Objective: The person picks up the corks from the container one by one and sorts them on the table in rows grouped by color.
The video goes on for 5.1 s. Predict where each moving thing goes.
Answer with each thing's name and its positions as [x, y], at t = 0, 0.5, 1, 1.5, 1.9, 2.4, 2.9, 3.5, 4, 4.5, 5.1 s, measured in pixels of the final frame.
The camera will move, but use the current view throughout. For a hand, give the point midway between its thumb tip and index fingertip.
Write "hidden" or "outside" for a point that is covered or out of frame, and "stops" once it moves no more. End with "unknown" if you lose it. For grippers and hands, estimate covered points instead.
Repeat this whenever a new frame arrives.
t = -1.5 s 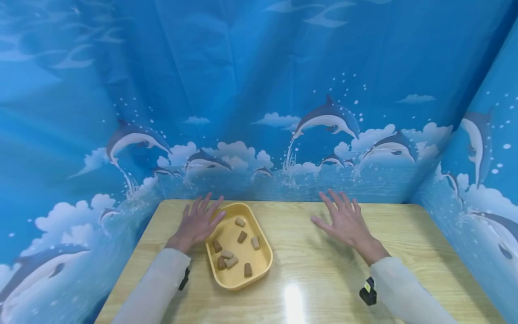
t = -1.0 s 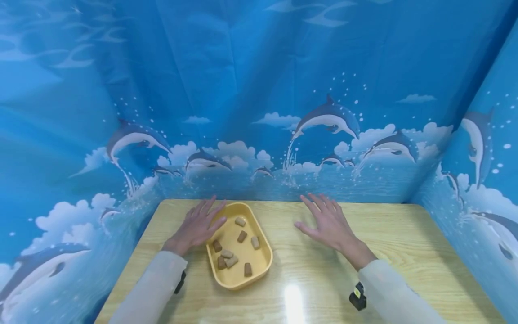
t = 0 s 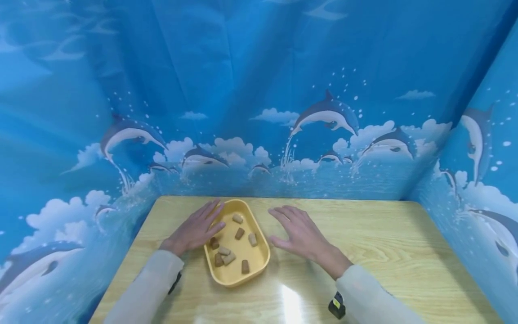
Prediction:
dark brown cork: [245, 266] [245, 266] [245, 266] [245, 266] [244, 265] [242, 262] [248, 247] [267, 229] [282, 226] [292, 227] [296, 231]
right hand: [268, 225] [252, 239] [245, 253] [243, 265] [245, 271] [242, 266] [247, 251] [266, 231] [282, 227] [292, 227] [297, 231]

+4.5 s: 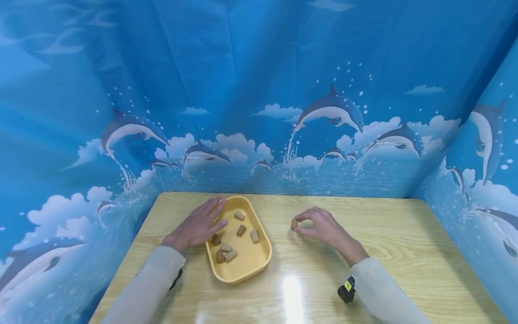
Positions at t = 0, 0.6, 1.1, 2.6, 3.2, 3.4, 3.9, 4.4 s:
right hand: [294, 225] [299, 229] [299, 231] [275, 225] [252, 226] [247, 228] [241, 229] [239, 232]

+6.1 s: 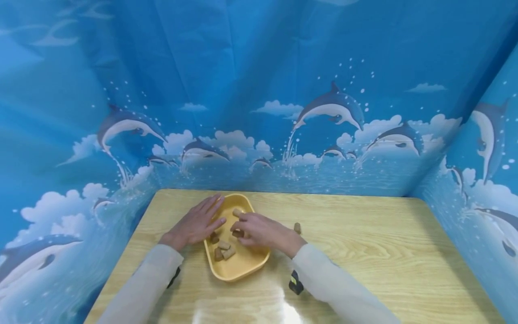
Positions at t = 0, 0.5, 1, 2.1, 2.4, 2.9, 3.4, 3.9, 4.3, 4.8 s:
dark brown cork: [238, 233] [246, 227] [269, 218] [298, 219] [305, 222] [308, 228] stops
right hand: [233, 236] [244, 231] [266, 220] [297, 220] [303, 224] [307, 228] stops

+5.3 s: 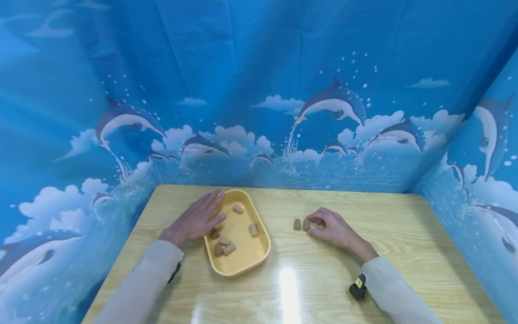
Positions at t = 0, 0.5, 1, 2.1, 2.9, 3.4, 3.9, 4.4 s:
right hand: [306, 226] [307, 226] [308, 227] [301, 220] [282, 217] [260, 222] [237, 232] [225, 240]

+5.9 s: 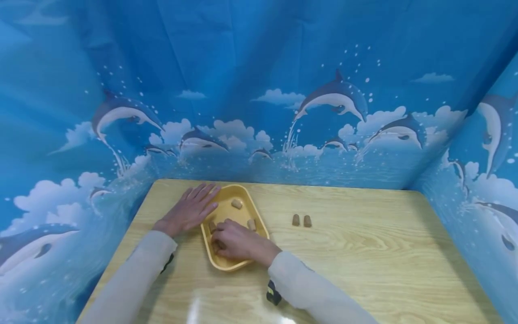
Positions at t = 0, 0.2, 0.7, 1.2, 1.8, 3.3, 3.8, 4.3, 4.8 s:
dark brown cork: [215, 248] [217, 247] [226, 242] [240, 231] [259, 222] [314, 216] [318, 219] stops
right hand: [213, 248] [216, 248] [225, 243] [237, 232] [258, 224] [313, 218] [316, 220] stops

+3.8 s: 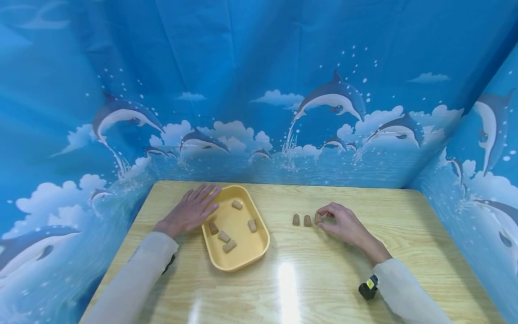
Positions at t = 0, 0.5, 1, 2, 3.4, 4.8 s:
right hand: [316, 219] [316, 220] [317, 221] [316, 221] [315, 219] [266, 211]

